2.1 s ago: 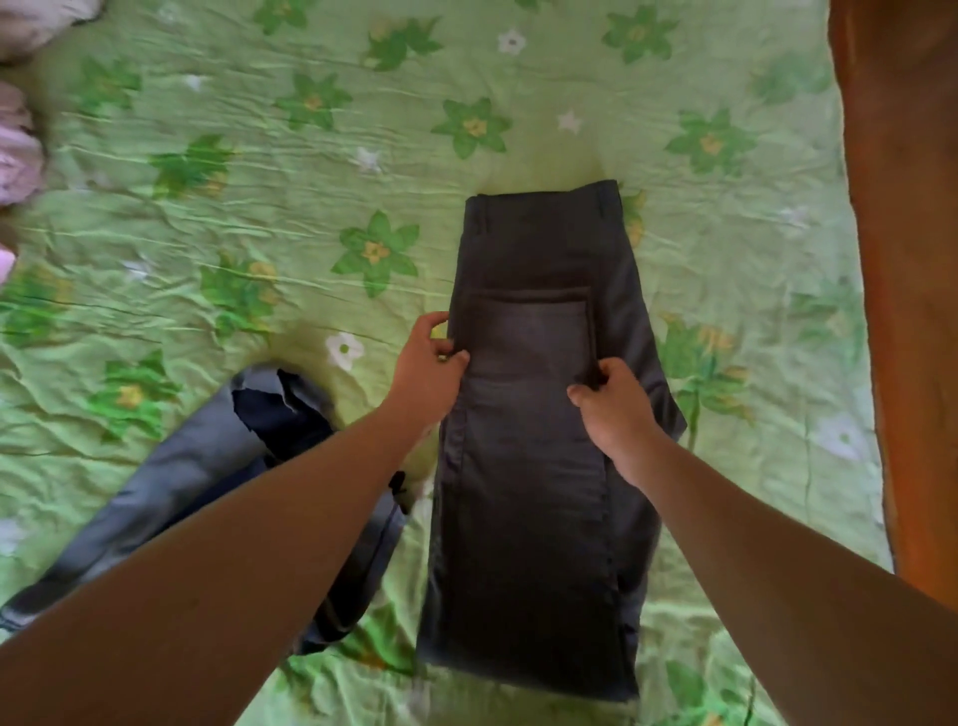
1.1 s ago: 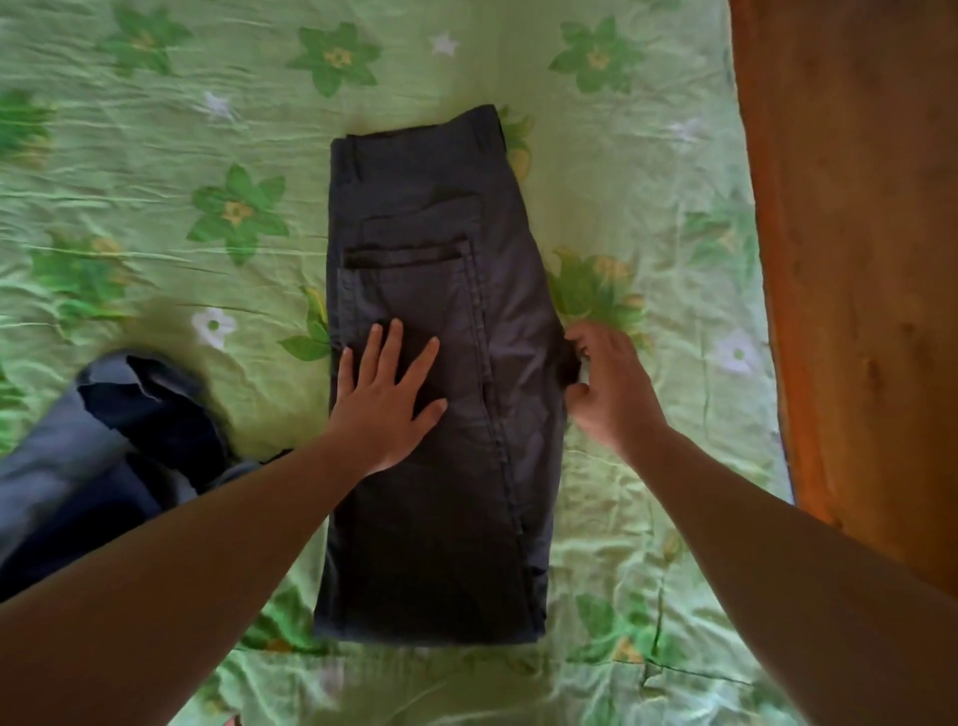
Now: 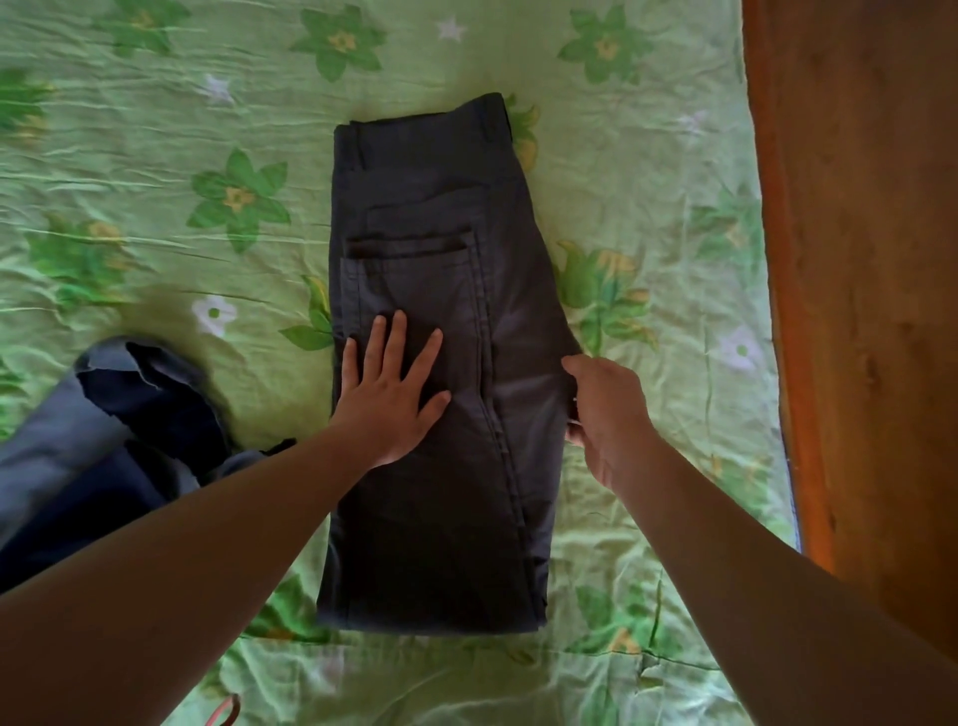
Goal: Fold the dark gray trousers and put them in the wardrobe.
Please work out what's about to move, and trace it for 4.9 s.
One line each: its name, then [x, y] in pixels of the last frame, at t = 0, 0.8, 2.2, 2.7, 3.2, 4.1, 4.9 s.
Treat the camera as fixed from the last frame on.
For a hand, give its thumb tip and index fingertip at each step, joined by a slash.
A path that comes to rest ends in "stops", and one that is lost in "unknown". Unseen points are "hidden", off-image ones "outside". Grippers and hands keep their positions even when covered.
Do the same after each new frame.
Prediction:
dark gray trousers: [449, 374] [453, 377] [436, 381] [442, 418] [441, 415] [453, 378] [446, 392]
left hand: [445, 389]/[432, 328] [442, 384]/[432, 324] [371, 539]/[386, 499] [358, 569]/[374, 553] [369, 357]/[367, 345] [400, 258]/[379, 205] [376, 559]/[362, 497]
right hand: [563, 366]/[555, 383] [549, 333]/[581, 319] [484, 521]/[478, 507] [514, 585]/[506, 585] [452, 352]/[463, 344] [428, 256]/[443, 205] [499, 556]/[520, 493]

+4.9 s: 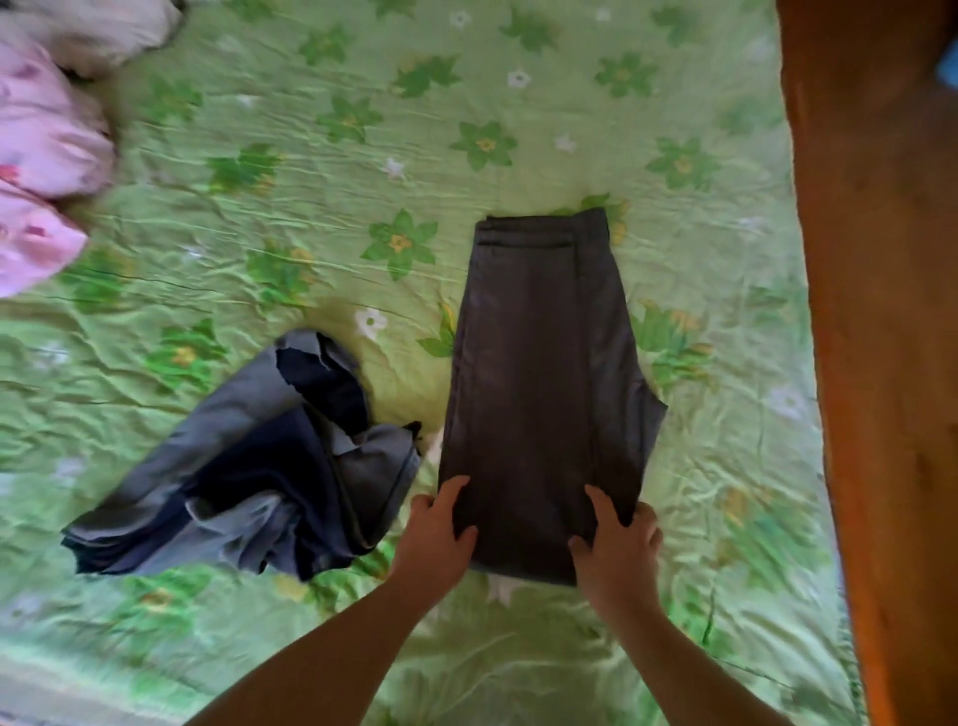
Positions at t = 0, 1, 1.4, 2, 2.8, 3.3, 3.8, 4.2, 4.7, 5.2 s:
dark gray trousers: [542, 401] [536, 312] [541, 343] [553, 334] [550, 349] [565, 301] [560, 360] stops
left hand: [471, 529]/[463, 477] [485, 322]/[448, 295] [487, 373]/[487, 361] [492, 309]/[486, 287] [512, 293]/[499, 241] [513, 239]/[500, 218] [480, 445]/[486, 405] [528, 375]/[521, 330] [531, 343]/[516, 305] [508, 346]/[478, 300]
right hand: [573, 543]/[593, 495] [576, 329]/[611, 325] [576, 414]/[606, 383] [604, 338]/[606, 325] [571, 292]/[588, 247] [618, 247]/[631, 229] [594, 476]/[594, 419] [558, 387]/[571, 345] [555, 331]/[574, 307] [590, 358]/[619, 339]

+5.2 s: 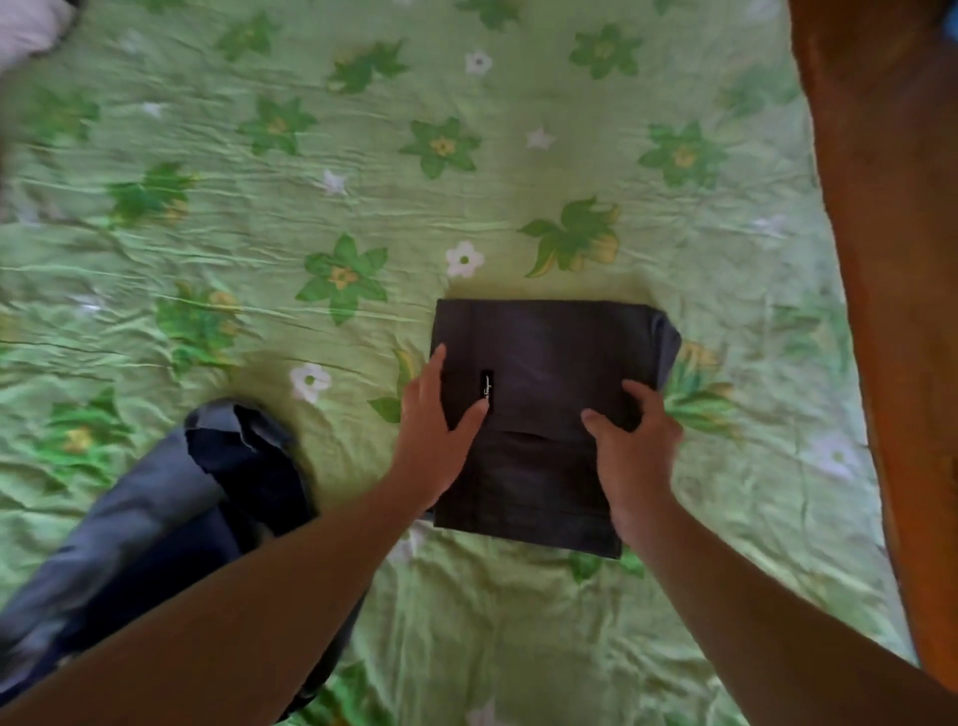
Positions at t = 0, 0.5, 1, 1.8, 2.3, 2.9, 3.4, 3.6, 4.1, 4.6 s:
dark gray trousers: [542, 419] [557, 444] hidden hidden hidden hidden hidden hidden hidden hidden
left hand: [481, 404]/[440, 347] [460, 439]/[463, 361] unknown
right hand: [583, 413]/[618, 384] [620, 445]/[607, 399] unknown

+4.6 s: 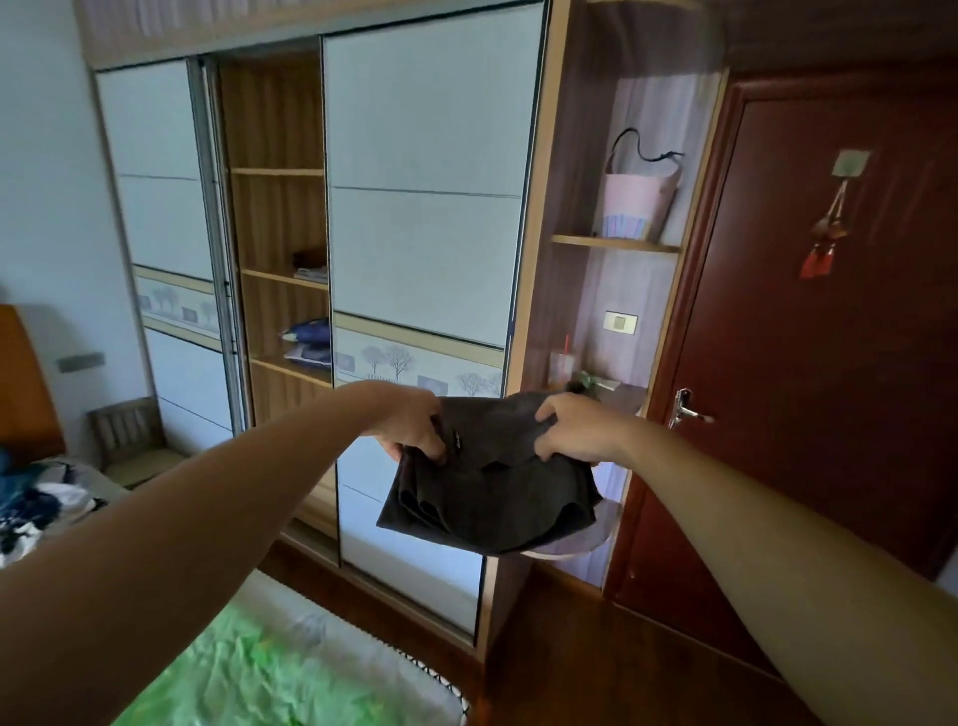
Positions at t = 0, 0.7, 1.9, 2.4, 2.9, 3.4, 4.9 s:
dark gray trousers: [494, 475] [455, 385] [281, 324] [262, 302] [242, 274] [292, 258] [351, 281]
left hand: [442, 459]/[442, 436] [430, 375]/[422, 369] [265, 312]/[256, 308] [246, 290]/[240, 287] [222, 265]/[222, 262] [278, 252]/[283, 249] [349, 276]/[355, 271]
right hand: [538, 455]/[541, 431] [476, 363]/[471, 357] [300, 300]/[295, 298] [279, 282]/[277, 280] [255, 258]/[255, 255] [307, 250]/[308, 247] [351, 274]/[376, 273]

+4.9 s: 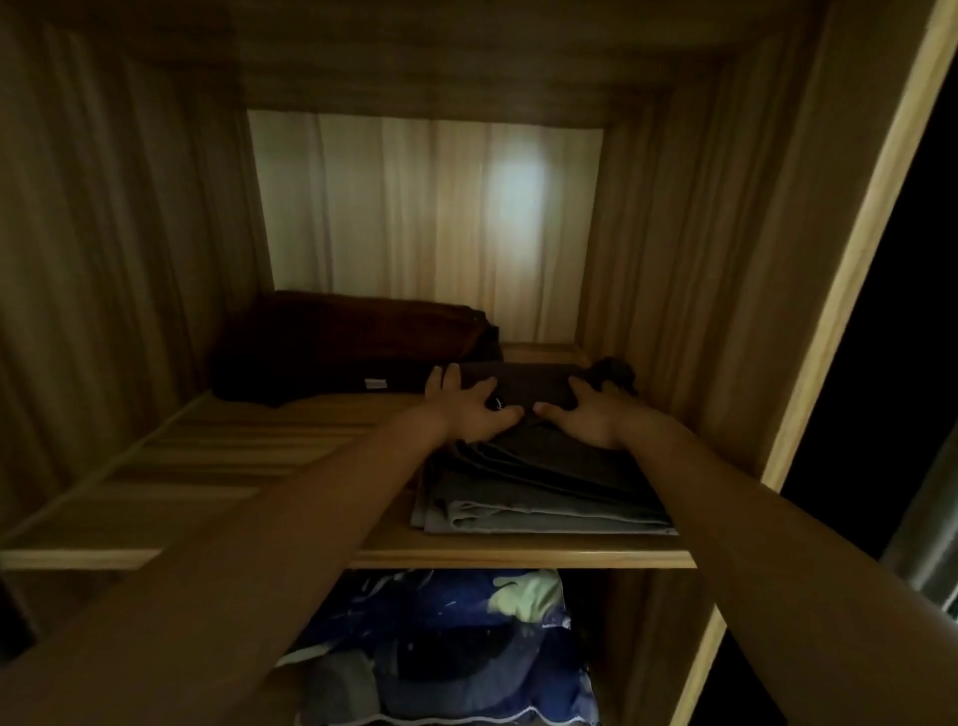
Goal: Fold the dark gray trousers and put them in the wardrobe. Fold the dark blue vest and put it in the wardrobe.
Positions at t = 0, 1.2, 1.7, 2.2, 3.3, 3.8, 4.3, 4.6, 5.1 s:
dark gray trousers: [531, 427] [543, 439] [553, 479] hidden hidden hidden hidden hidden hidden
left hand: [518, 411]/[484, 376] [537, 433]/[505, 398] [681, 478]/[675, 440] unknown
right hand: [532, 404]/[570, 376] [554, 424]/[573, 405] [798, 606]/[841, 580] unknown

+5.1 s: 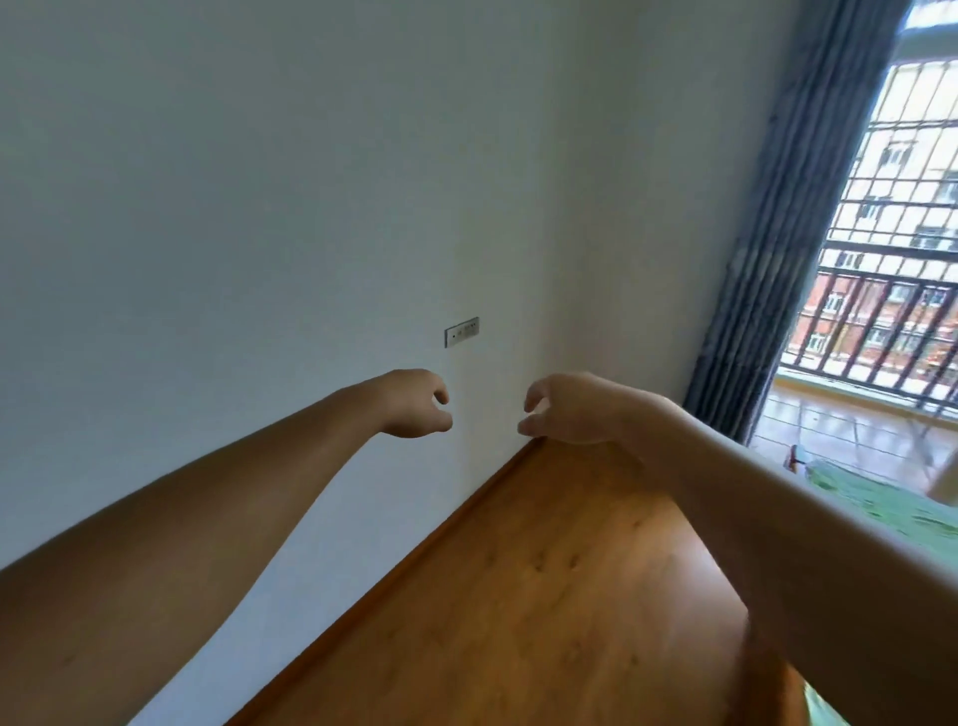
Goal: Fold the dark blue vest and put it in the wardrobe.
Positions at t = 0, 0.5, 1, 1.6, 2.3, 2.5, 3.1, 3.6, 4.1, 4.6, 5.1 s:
left hand: [448, 417]/[445, 396] [609, 341]/[607, 332] [694, 296]/[695, 293] [776, 267]/[783, 266] [904, 264]/[912, 264] [937, 272]/[947, 272] outside outside outside outside outside
right hand: [519, 422]/[527, 405] [663, 342]/[671, 342] [721, 301]/[729, 305] [794, 273]/[804, 273] [926, 269]/[941, 272] [957, 272]/outside outside outside outside outside outside

